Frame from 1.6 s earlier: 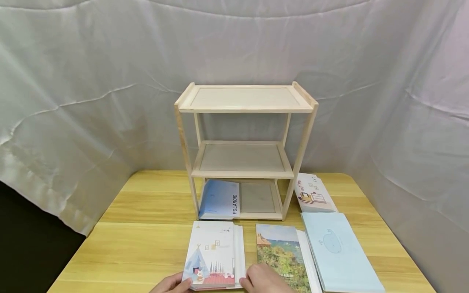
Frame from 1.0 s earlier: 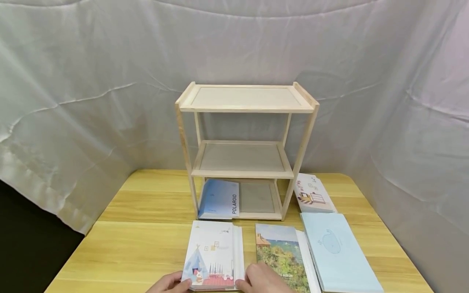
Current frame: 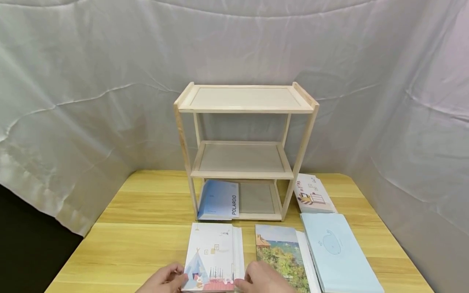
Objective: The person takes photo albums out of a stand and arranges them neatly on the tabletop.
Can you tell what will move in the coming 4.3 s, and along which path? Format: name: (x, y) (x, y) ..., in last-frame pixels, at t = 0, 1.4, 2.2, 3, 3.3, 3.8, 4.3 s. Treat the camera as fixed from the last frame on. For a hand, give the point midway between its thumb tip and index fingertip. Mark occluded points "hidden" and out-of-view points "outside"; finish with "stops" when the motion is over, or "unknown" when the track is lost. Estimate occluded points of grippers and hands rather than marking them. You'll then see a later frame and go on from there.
blue and white Polaroid photo album: (219, 199) (219, 199) (219, 199) (221, 199) (223, 199) (229, 198) (233, 198)
left hand: (190, 277) (195, 222) (201, 216) (205, 213) (208, 212) (215, 211) (217, 211)
right hand: (241, 289) (246, 233) (246, 225) (242, 221) (242, 220) (248, 219) (251, 218)

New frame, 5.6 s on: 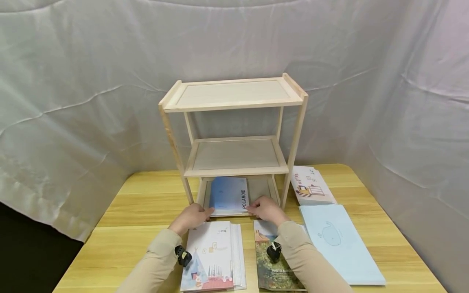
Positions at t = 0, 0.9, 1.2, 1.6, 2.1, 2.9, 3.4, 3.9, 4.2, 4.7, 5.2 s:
blue and white Polaroid photo album: (229, 195) (232, 195) (232, 195) (233, 194) (232, 195) (232, 194) (227, 195) (222, 199) (221, 204) (217, 212) (210, 223)
left hand: (213, 214) (214, 209) (215, 208) (216, 207) (216, 207) (218, 206) (214, 206) (209, 216) (206, 225) (199, 243) (192, 254)
right hand: (250, 212) (251, 213) (250, 213) (248, 212) (248, 209) (246, 209) (244, 212) (241, 222) (240, 231) (237, 242) (232, 254)

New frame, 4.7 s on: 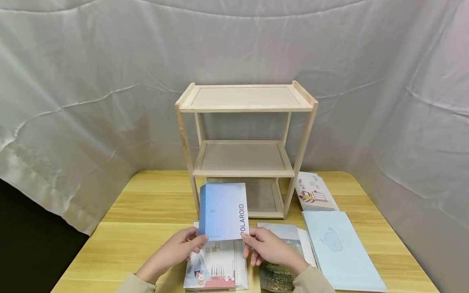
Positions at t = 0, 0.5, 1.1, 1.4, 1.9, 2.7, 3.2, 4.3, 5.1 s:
blue and white Polaroid photo album: (224, 212) (216, 221) (202, 226) (195, 230) (182, 234) (168, 238) (166, 237) (168, 221) hidden
left hand: (205, 240) (198, 251) (183, 258) (176, 259) (163, 263) (148, 262) (147, 257) (154, 239) unknown
right hand: (242, 242) (237, 253) (224, 257) (216, 261) (203, 267) (181, 264) (177, 260) (182, 255) unknown

